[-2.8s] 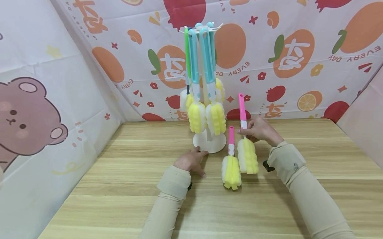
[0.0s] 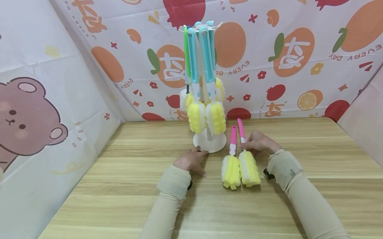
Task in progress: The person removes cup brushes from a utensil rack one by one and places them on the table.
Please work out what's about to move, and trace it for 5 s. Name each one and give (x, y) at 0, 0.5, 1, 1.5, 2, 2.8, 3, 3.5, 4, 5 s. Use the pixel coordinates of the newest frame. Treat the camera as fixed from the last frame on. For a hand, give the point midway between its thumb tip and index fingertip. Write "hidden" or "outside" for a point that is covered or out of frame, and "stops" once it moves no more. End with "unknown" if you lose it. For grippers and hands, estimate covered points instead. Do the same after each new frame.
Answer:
right hand: (234, 151) (233, 153) (234, 153) (234, 154) (234, 154) (234, 150) (236, 149) (236, 145) (234, 142) (232, 131)

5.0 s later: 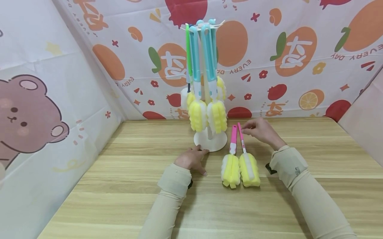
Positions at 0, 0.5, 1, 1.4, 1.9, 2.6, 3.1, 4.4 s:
right hand: (232, 130) (232, 128) (230, 125) (228, 122) (227, 120) (224, 117) (222, 114) (212, 98)

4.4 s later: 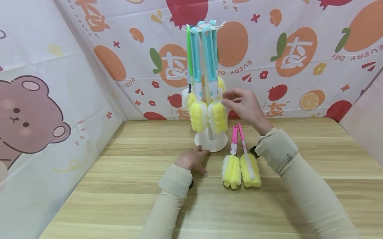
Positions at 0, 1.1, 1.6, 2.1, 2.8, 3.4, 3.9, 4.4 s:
right hand: (213, 99) (202, 91) (200, 89) (200, 90) (202, 92) stops

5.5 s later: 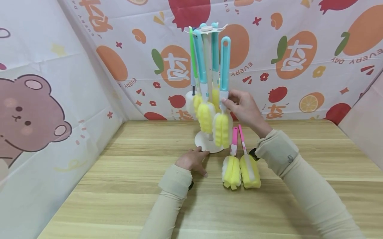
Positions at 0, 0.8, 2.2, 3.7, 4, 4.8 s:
teal-handled yellow sponge cup brush: (224, 96) (230, 97) (247, 106) (258, 119) (258, 121) (259, 130)
right hand: (212, 98) (218, 100) (237, 103) (248, 112) (248, 114) (248, 121)

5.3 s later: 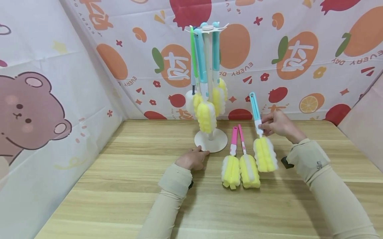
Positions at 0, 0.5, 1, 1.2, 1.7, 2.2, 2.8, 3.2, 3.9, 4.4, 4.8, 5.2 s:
teal-handled yellow sponge cup brush: (260, 135) (261, 139) (261, 141) (262, 142) (262, 145) (261, 149) (263, 151) (265, 152) (267, 154) (266, 156) stops
right hand: (250, 126) (249, 130) (250, 132) (250, 133) (250, 136) (249, 140) (250, 142) (252, 142) (254, 144) (253, 147) stops

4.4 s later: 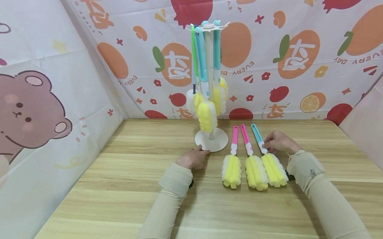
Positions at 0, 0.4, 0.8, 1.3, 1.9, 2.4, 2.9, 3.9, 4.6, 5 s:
right hand: (254, 147) (255, 147) (254, 149) (251, 149) (252, 149) (252, 140) (249, 133) (243, 123) (236, 120) (234, 115)

